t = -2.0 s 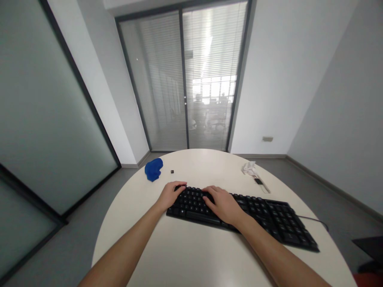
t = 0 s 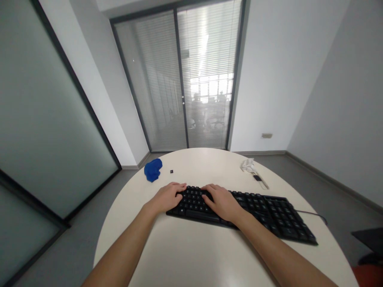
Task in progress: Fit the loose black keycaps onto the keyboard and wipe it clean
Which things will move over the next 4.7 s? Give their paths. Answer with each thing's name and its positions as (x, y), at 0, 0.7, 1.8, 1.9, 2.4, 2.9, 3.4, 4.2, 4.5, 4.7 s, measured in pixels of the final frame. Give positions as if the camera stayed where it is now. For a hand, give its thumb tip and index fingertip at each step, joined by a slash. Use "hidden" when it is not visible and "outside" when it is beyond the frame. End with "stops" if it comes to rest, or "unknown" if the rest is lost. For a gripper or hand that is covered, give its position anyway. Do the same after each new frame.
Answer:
black keycap: (172, 171) (172, 171) (176, 185) stops
left hand: (179, 195)/(190, 187) (170, 176)/(172, 168) (176, 184)/(179, 182) (176, 185)/(179, 183) (177, 186)/(180, 185) (178, 187)/(180, 188) (177, 185)/(180, 186) stops

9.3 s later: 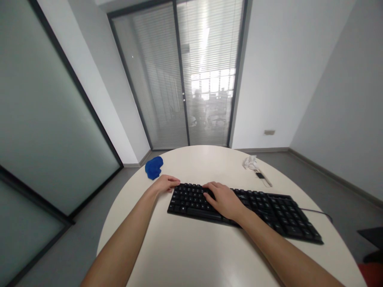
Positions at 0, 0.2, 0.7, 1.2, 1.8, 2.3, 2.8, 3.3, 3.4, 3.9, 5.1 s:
blue cloth: (154, 167) (154, 167) (155, 167) (157, 165) (160, 178) (163, 178) (171, 187) (191, 190) (193, 188) (204, 184) (175, 207)
left hand: (182, 183)/(180, 184) (181, 180)/(179, 184) (160, 172)/(153, 162) (160, 169)/(157, 164) (158, 183)/(160, 175) (168, 179)/(166, 173) (175, 190)/(179, 186) (193, 188)/(192, 179) (199, 193)/(196, 179) (175, 186)/(177, 174) (173, 185)/(178, 184)
right hand: (205, 193)/(202, 189) (205, 193)/(202, 189) (205, 193)/(202, 186) (205, 193)/(203, 186) (205, 193)/(203, 187) (205, 193)/(203, 187) (205, 193)/(202, 187) (199, 198)/(200, 176) (196, 198)/(199, 173) (200, 188)/(201, 175) (177, 214)/(168, 204)

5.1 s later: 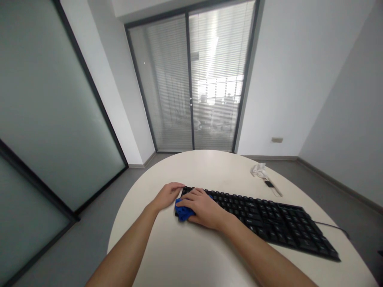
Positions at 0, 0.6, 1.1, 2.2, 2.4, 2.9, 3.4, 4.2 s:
blue cloth: (184, 210) (193, 194) (191, 205) (184, 211) (187, 213) (199, 192) (198, 206) (209, 195)
left hand: (181, 189)/(186, 187) (183, 192)/(186, 187) (181, 190)/(185, 187) (176, 192)/(185, 190) (179, 191)/(185, 186) (185, 197)/(189, 186) (184, 197)/(189, 187) (188, 197)/(193, 190)
right hand: (186, 217)/(177, 207) (195, 202)/(187, 189) (194, 212)/(182, 199) (186, 220)/(175, 209) (191, 217)/(179, 208) (199, 199)/(192, 187) (201, 214)/(191, 203) (208, 201)/(202, 189)

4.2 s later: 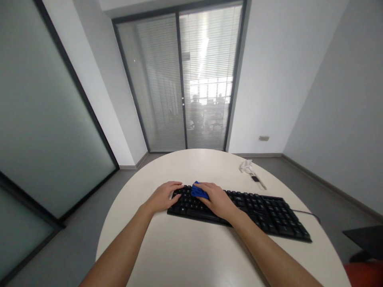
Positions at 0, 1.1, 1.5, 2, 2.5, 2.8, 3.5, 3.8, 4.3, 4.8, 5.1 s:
blue cloth: (200, 191) (196, 225) (192, 193) (184, 197) (183, 224) (196, 199) (195, 220) (206, 194) (206, 199) (192, 222) (201, 204)
left hand: (180, 195)/(185, 187) (180, 196)/(183, 191) (175, 191)/(178, 187) (174, 193)/(179, 190) (175, 193)/(177, 192) (175, 191)/(178, 190) (175, 191)/(177, 189) (183, 199)/(187, 187) (186, 202)/(193, 192) stops
right hand: (198, 197)/(193, 186) (198, 234)/(186, 220) (192, 200)/(184, 187) (184, 205)/(176, 193) (183, 236)/(172, 224) (198, 206)/(188, 194) (195, 231)/(185, 218) (206, 202)/(199, 189) (206, 207)/(197, 195) (194, 237)/(181, 223) (206, 214)/(193, 200)

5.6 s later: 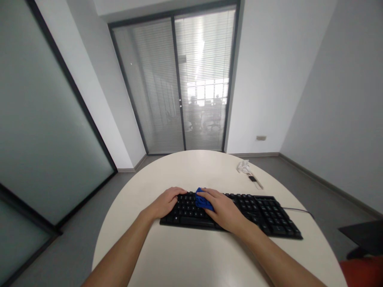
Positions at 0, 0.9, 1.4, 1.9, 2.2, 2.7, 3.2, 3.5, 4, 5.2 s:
blue cloth: (204, 200) (194, 194) (189, 197) (194, 219) (208, 194) (203, 207) (205, 201) (208, 196) (193, 223) (196, 194)
left hand: (178, 198)/(187, 194) (176, 198)/(184, 191) (175, 197)/(183, 189) (176, 198)/(182, 190) (179, 199)/(187, 191) (187, 200)/(192, 192) (184, 200)/(190, 191) (184, 199)/(190, 191) (185, 199)/(190, 191) (179, 197)/(187, 190)
right hand: (207, 207)/(197, 194) (195, 200)/(189, 187) (190, 204)/(181, 194) (200, 224)/(185, 212) (209, 200)/(202, 187) (205, 215)/(194, 203) (208, 207)/(197, 194) (208, 202)/(201, 188) (196, 234)/(182, 219) (196, 201)/(187, 191)

